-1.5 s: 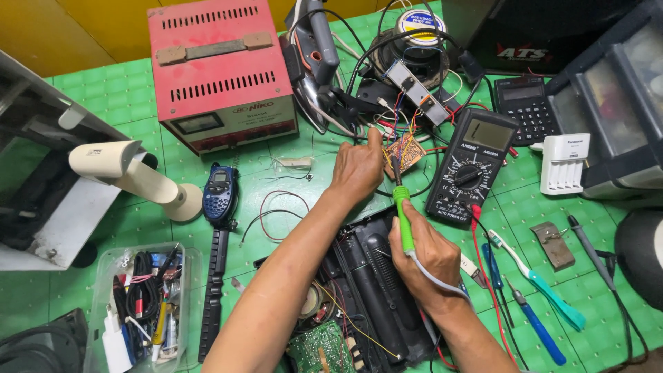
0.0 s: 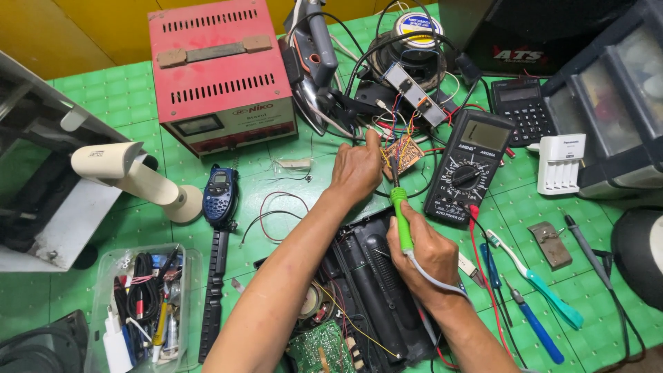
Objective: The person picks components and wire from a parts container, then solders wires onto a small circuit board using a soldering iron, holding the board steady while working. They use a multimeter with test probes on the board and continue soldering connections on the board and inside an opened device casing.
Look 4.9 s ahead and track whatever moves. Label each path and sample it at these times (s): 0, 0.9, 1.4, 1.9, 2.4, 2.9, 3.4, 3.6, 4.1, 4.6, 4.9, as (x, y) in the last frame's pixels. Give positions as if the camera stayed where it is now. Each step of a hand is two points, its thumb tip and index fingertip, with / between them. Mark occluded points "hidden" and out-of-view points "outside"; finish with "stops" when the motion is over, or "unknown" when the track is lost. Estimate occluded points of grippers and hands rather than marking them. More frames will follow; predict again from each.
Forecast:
green-handled soldering iron: (401, 212) (400, 214) (401, 212) (401, 212) (449, 225) (484, 207) (521, 216) (515, 205) (485, 181) (568, 154) (591, 188)
small brown circuit board: (402, 155) (402, 156) (401, 155) (400, 154) (402, 165) (397, 173) (405, 166) (403, 165) (400, 156) (400, 178) (401, 181)
right hand: (393, 219)/(399, 210) (391, 220)/(397, 209) (393, 220)/(399, 209) (394, 219)/(399, 210) (446, 234)/(458, 216) (492, 201)/(484, 206) (550, 213)/(526, 217) (546, 203)/(524, 216) (516, 189)/(498, 188) (618, 165)/(582, 165) (647, 193)/(600, 201)

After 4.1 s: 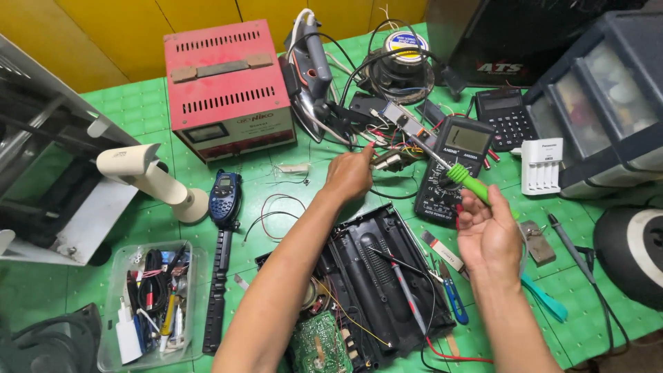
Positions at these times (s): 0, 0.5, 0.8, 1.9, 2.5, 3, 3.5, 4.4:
green-handled soldering iron: (466, 180) (533, 152) (555, 182) (583, 260) (589, 282) (575, 279) stops
small brown circuit board: (392, 161) (391, 181) stops
left hand: (372, 169)/(373, 161) (362, 162)/(361, 161) (362, 164)/(362, 162) (397, 271)/(411, 261) outside outside outside/(365, 365) (362, 198)/(351, 196)
right hand: (494, 186)/(479, 186) (575, 160)/(547, 161) (604, 185)/(566, 194) (633, 283)/(595, 280) (616, 304)/(603, 304) (606, 301)/(568, 297) (628, 329)/(595, 328) (533, 318)/(537, 310)

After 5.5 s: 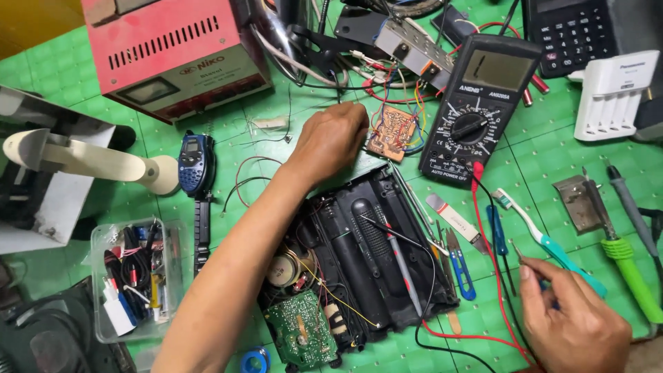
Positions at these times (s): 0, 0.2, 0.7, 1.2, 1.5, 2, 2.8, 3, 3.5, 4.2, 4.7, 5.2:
blue-handled snips: (459, 264) (459, 264) (459, 264) (459, 264) (458, 257) (462, 256) (404, 137) (399, 135) (394, 129) stops
short yellow wire: (369, 133) (373, 130) (383, 123) (380, 126) hidden hidden hidden hidden hidden hidden hidden hidden
left hand: (362, 129)/(356, 128) (368, 131)/(363, 132) (373, 131)/(370, 128) (375, 128)/(371, 123) (373, 124)/(367, 118) (370, 118)/(365, 110) (365, 116)/(364, 111) (362, 118)/(363, 110) stops
right hand: (532, 261)/(527, 258) (569, 291)/(561, 278) (536, 293)/(548, 285) (488, 289)/(498, 276) (458, 277)/(469, 265) (458, 269)/(472, 262) (398, 143)/(407, 147) (396, 138)/(409, 132) (389, 138)/(408, 133) (388, 138)/(404, 132) stops

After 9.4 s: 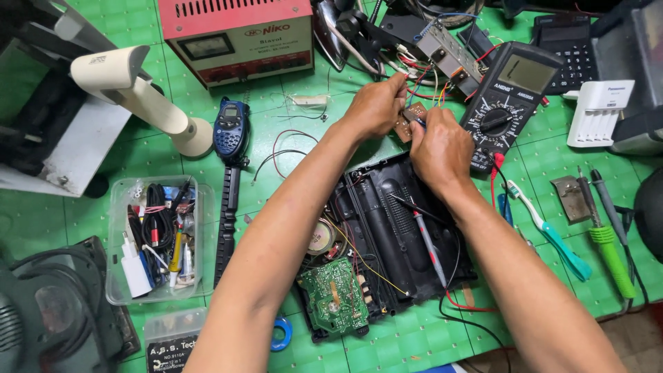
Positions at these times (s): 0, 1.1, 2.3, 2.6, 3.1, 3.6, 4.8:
blue-handled snips: (417, 120) (417, 119) (417, 116) (420, 115) (450, 118) (453, 260) (432, 372)
short yellow wire: hidden hidden hidden (404, 101) (393, 100) (366, 216) (377, 370)
left hand: (406, 103)/(403, 97) (406, 102)/(401, 100) (409, 104)/(404, 100) (408, 98)/(404, 96) (402, 76)/(398, 71) (359, 195)/(355, 189) (369, 370)/(371, 372)
right hand: (414, 126)/(425, 122) (414, 124)/(426, 123) (414, 121)/(423, 122) (418, 115)/(425, 122) (446, 127)/(455, 116) (416, 265)/(423, 245) outside/(413, 351)

